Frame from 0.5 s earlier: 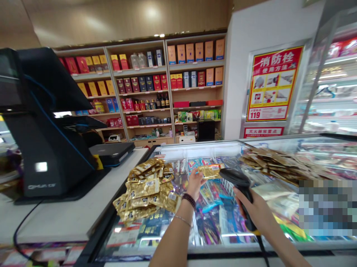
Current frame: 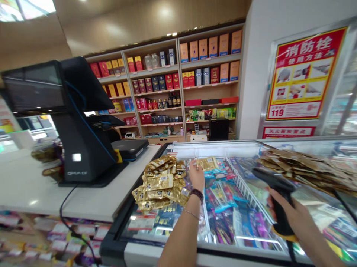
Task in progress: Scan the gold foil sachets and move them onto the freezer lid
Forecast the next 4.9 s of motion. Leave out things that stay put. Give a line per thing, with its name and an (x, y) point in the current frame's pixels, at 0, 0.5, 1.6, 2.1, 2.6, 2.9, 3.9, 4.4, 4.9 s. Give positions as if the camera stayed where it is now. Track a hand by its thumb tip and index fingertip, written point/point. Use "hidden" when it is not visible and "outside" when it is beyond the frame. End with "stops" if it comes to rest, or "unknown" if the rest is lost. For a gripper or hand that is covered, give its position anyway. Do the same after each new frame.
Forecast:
black and yellow barcode scanner: hidden hidden outside outside (287, 198) (277, 199) (256, 195) (289, 203) (326, 211)
gold foil sachet: (199, 168) (178, 165) hidden hidden hidden hidden hidden hidden hidden
gold foil sachet: hidden hidden (283, 159) (250, 164) (241, 177) (232, 172) (226, 167) (214, 163) (174, 167)

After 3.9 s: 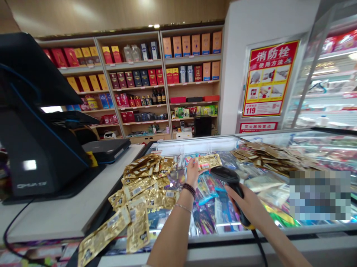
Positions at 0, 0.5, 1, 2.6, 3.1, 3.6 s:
black and yellow barcode scanner: (233, 185) (258, 188) (285, 192) (331, 198) (295, 193) (239, 189)
gold foil sachet: (208, 162) (197, 159) (157, 166) hidden hidden hidden
gold foil sachet: hidden hidden hidden (216, 160) (218, 173) (212, 162)
left hand: (198, 158)/(199, 159) (191, 161)/(186, 154) (176, 159)/(162, 152) (215, 162)/(222, 166) (215, 173)/(212, 169) (202, 161)/(203, 159)

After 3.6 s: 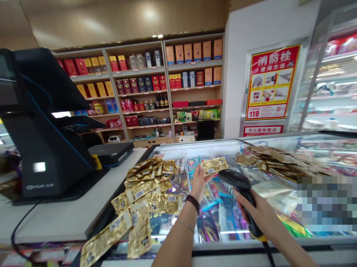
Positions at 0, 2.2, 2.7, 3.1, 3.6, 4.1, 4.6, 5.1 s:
black and yellow barcode scanner: (242, 193) (311, 200) (326, 199) (324, 198) (304, 194) (241, 186) (234, 185) (234, 185)
gold foil sachet: (215, 165) (168, 171) stops
gold foil sachet: hidden (248, 158) (249, 157) (245, 155) (222, 162) (207, 168) (203, 166) (203, 167)
left hand: (204, 164)/(206, 163) (192, 165)/(181, 157) (245, 161)/(240, 157) (245, 163)/(240, 159) (216, 164)/(214, 164) (203, 168)/(202, 168) (202, 167)/(200, 168) (201, 168)/(198, 170)
right hand: (233, 190)/(239, 203) (300, 191)/(298, 195) (314, 189)/(309, 196) (314, 191)/(309, 198) (293, 186)/(292, 190) (232, 183)/(239, 195) (226, 183)/(232, 196) (226, 182)/(232, 197)

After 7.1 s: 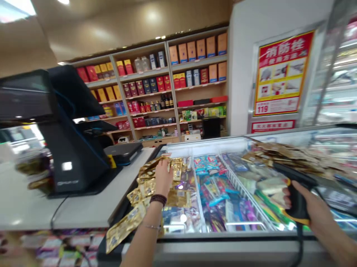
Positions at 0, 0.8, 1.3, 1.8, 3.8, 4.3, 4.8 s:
black and yellow barcode scanner: (297, 188) (337, 198) (336, 197) hidden hidden hidden (337, 198)
gold foil sachet: hidden (249, 155) (236, 161) (219, 168) (172, 167) (144, 176) hidden
left hand: (170, 167)/(171, 161) (247, 159)/(243, 158) unknown
right hand: (287, 179)/(288, 185) (327, 188)/(322, 194) (326, 186)/(322, 190) unknown

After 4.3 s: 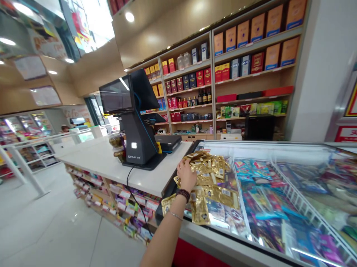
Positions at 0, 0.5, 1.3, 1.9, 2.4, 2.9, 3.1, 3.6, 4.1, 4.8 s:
black and yellow barcode scanner: hidden outside outside outside outside outside outside (348, 216) outside (326, 208)
gold foil sachet: hidden hidden hidden (354, 181) (317, 177) (285, 174) (276, 176) (260, 178) (274, 174) (255, 167)
left hand: (194, 172)/(191, 160) (260, 171)/(261, 162) outside outside/(338, 182) unknown

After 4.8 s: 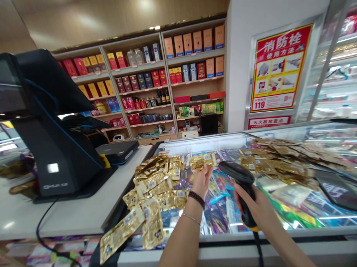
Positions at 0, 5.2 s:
gold foil sachet: (202, 162) (185, 159)
left hand: (207, 162)/(205, 164) (184, 159)/(183, 153)

